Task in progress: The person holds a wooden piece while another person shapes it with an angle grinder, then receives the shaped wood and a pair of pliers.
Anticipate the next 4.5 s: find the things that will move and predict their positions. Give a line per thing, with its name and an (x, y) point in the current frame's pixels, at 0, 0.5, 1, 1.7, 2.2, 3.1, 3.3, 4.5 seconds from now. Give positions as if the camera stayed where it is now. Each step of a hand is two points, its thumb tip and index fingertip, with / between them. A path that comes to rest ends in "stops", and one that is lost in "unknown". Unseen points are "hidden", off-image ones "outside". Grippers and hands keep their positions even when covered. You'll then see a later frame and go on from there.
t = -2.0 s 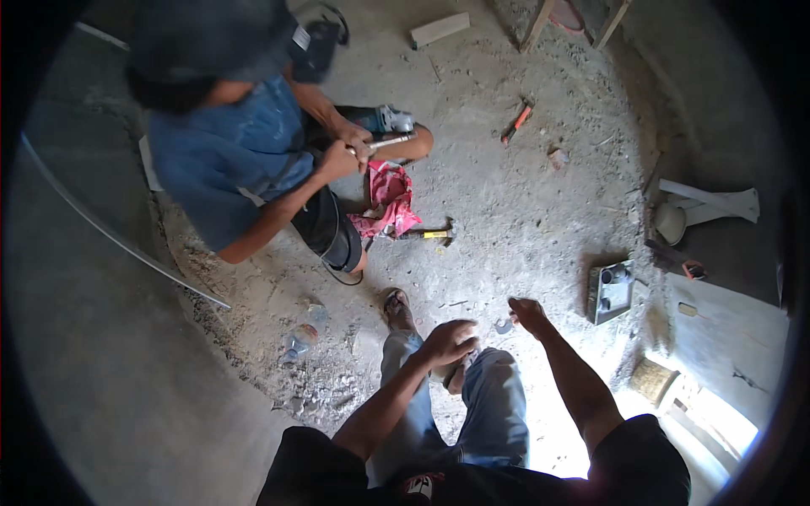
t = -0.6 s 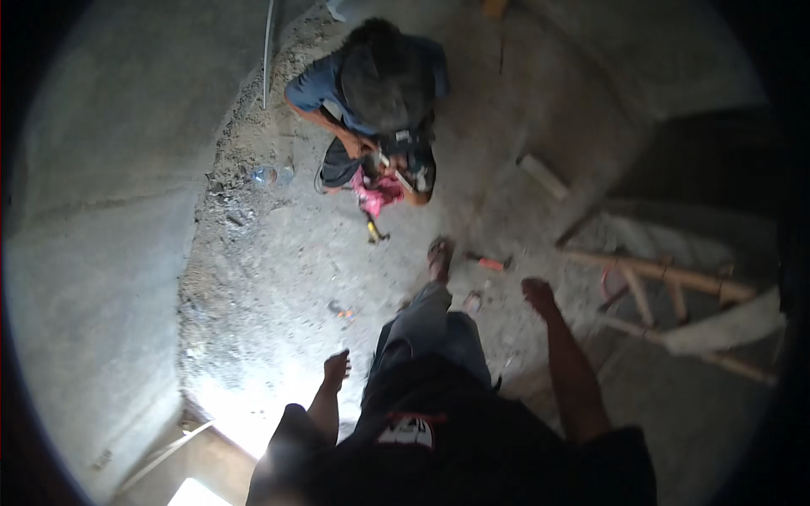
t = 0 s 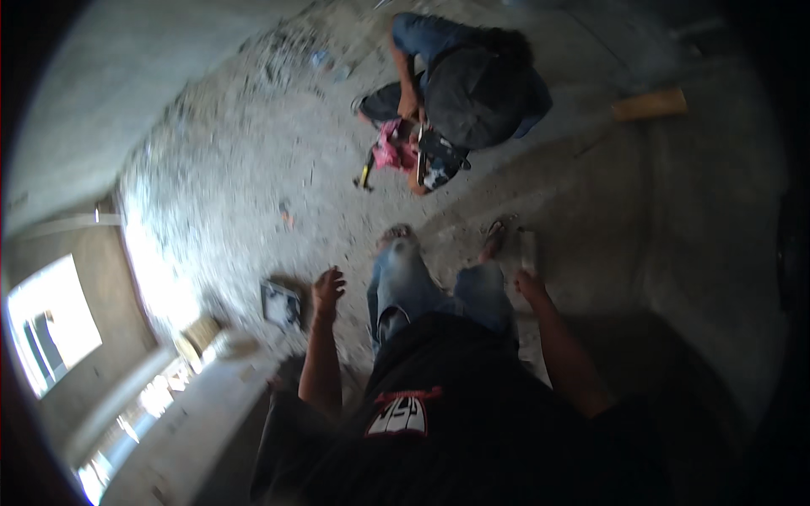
left hand: (335, 270)/(341, 270) (450, 370)/(452, 374) (468, 337)/(470, 336) (541, 346)/(546, 347) (511, 318)/(513, 318) (504, 287)/(504, 288) (503, 276)/(503, 276) (436, 231)/(426, 234)
right hand: (520, 272)/(517, 276) (570, 224)/(570, 222) (555, 229)/(555, 220) (567, 180)/(565, 175) (575, 219)/(573, 212) (520, 256)/(516, 248) (516, 253)/(512, 246) (469, 245)/(465, 237)

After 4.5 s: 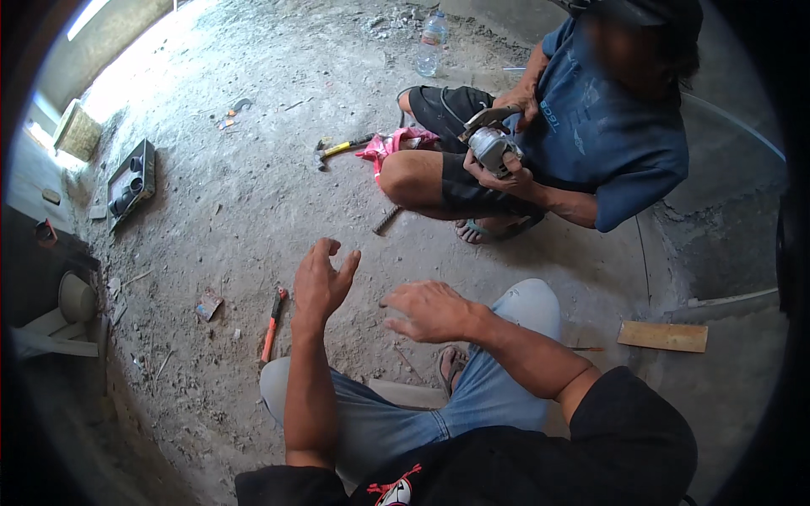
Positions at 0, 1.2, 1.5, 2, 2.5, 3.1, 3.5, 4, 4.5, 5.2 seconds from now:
right hand: (388, 325)/(392, 310) (355, 354)/(354, 330) (357, 353)/(357, 329) (363, 349)/(359, 327) (362, 346)/(366, 329) (361, 352)/(359, 330) (361, 349)/(363, 331) (363, 348)/(362, 328) (362, 346)/(369, 330) (364, 346)/(361, 326)

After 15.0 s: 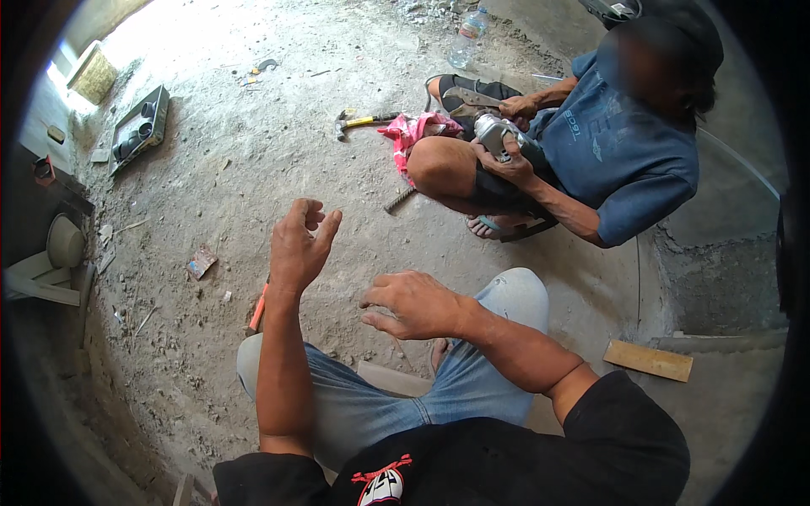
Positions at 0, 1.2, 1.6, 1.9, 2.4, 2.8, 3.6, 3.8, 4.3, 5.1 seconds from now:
left hand: (335, 215)/(317, 209) (329, 227)/(311, 221) stops
right hand: (369, 322)/(372, 307) (355, 326)/(357, 307) stops

